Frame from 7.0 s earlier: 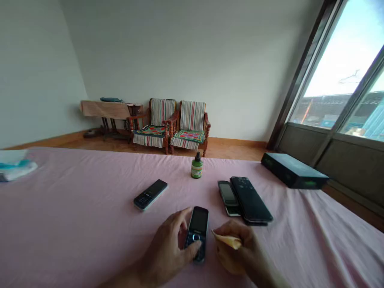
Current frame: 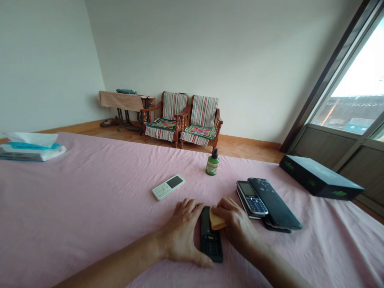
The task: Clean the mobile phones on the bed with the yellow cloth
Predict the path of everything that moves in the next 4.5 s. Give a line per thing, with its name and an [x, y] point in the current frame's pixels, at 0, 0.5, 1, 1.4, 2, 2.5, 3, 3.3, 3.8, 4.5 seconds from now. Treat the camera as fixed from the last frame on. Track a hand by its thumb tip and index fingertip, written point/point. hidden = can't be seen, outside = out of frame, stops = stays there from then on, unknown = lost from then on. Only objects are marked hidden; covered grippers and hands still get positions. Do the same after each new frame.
black keypad phone: [210, 234] [210, 234] [207, 234] [209, 234] [212, 236] [216, 233] [217, 231] [218, 234] stops
yellow cloth: [217, 220] [229, 217] [221, 241] [218, 223] [224, 219] [221, 225] [216, 216] [216, 221] [214, 217] [217, 228]
left hand: [212, 270]/[210, 209] [213, 271]/[208, 207] [213, 276]/[209, 207] [212, 278]/[208, 206] [210, 280]/[207, 212] [219, 275]/[217, 245] [218, 273]/[219, 246] [219, 275]/[219, 249] [218, 274]/[214, 250] [218, 274]/[212, 250]
right hand: [221, 217]/[213, 222] [237, 217]/[220, 213] [223, 233]/[212, 233] [223, 222]/[211, 222] [227, 216]/[217, 220] [224, 219]/[215, 226] [221, 214]/[213, 221] [217, 214]/[210, 221] [217, 215]/[207, 218] [222, 226]/[205, 227]

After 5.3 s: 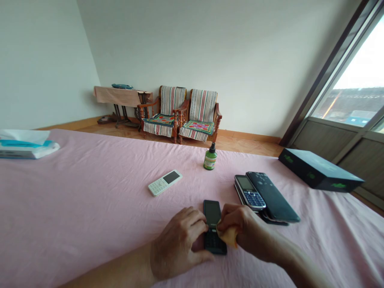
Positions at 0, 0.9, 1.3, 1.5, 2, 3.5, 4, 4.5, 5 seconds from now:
black keypad phone: [214, 226] [212, 226] [212, 226] [212, 226] [213, 227] [213, 227] [210, 216] stops
yellow cloth: [229, 235] [221, 238] [225, 239] [223, 240] [218, 228] [227, 260] [225, 239] [227, 245] [227, 238]
left hand: [214, 267]/[212, 237] [211, 263]/[212, 230] [212, 264]/[211, 228] [211, 265]/[211, 230] [213, 267]/[217, 233] [216, 263]/[214, 236] [211, 246]/[210, 223] [209, 243]/[210, 218] [207, 241]/[210, 219]
right hand: [235, 237]/[217, 246] [231, 240]/[216, 249] [233, 240]/[220, 252] [232, 238]/[220, 251] [220, 222]/[212, 233] [226, 250]/[216, 261] [223, 230]/[214, 239] [225, 231]/[214, 238] [233, 232]/[217, 234]

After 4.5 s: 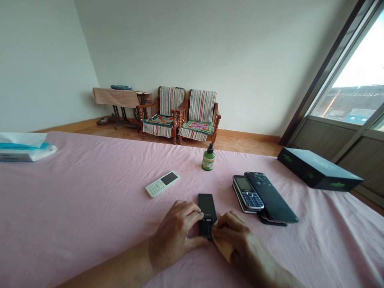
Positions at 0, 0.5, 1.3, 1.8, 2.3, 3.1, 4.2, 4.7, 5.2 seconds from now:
black keypad phone: [207, 216] [208, 210] [204, 211] [202, 215] [201, 214] [201, 213] [202, 207] stops
yellow cloth: [224, 246] [224, 239] [213, 238] [218, 236] [219, 241] [213, 238] [220, 236] [216, 235] [217, 235]
left hand: [206, 244]/[208, 219] [204, 243]/[208, 219] [205, 243]/[208, 219] [206, 245]/[208, 220] [207, 244]/[208, 221] [205, 241]/[208, 221] [207, 220]/[205, 203] [210, 224]/[200, 228] [210, 228]/[203, 218]
right hand: [222, 232]/[211, 239] [231, 233]/[214, 235] [217, 232]/[206, 239] [221, 233]/[205, 234] [220, 236]/[209, 234] [220, 238]/[205, 236] [219, 213]/[214, 224] [215, 224]/[213, 238] [206, 232]/[211, 231]

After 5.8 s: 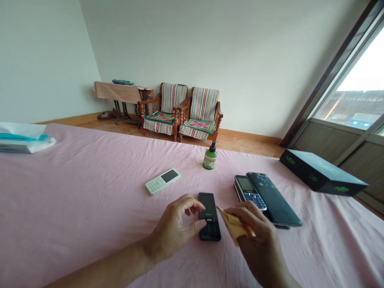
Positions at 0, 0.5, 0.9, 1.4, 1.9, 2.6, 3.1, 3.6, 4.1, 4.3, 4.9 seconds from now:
yellow cloth: [235, 226] [217, 236] [217, 235] [211, 234] [217, 231] [220, 225] [211, 228] [213, 238] [227, 245] [221, 248] [218, 249]
left hand: [206, 224]/[206, 214] [202, 243]/[210, 210] [203, 244]/[211, 211] [202, 245]/[209, 211] [203, 247]/[206, 213] [202, 247]/[206, 213] stops
right hand: [231, 227]/[221, 221] [218, 230]/[209, 240] [223, 234]/[209, 240] [218, 233]/[207, 241] [228, 237]/[210, 234] [228, 233]/[211, 228] [224, 232]/[207, 230] [222, 244]/[208, 246] [239, 256]/[218, 247] [236, 259]/[212, 247] [233, 255]/[212, 248]

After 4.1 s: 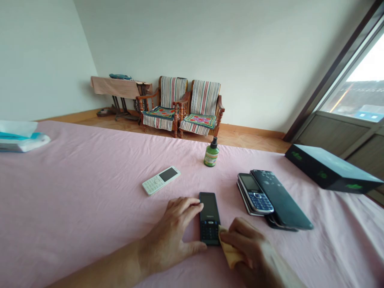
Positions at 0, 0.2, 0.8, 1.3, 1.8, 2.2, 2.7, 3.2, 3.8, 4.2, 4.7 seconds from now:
yellow cloth: [231, 250] [224, 253] [221, 254] [229, 248] [222, 248] [222, 248] [213, 246] [212, 247] [213, 248] [224, 241] [231, 249]
left hand: [205, 250]/[208, 209] [203, 250]/[208, 208] [204, 249]/[209, 209] [203, 250]/[208, 209] [203, 249]/[209, 216] [203, 248]/[209, 231] [201, 245]/[209, 231] [200, 241]/[212, 225] [200, 242]/[211, 226] [203, 249]/[211, 228] [203, 248]/[211, 228]
right hand: [244, 263]/[221, 253] [241, 265]/[215, 252] [237, 262]/[214, 253] [237, 259]/[217, 250] [233, 257]/[214, 251] [231, 256]/[213, 252] [229, 256]/[208, 250] [224, 256]/[205, 247] [226, 257]/[207, 250] [235, 248]/[217, 249] [237, 251]/[221, 255]

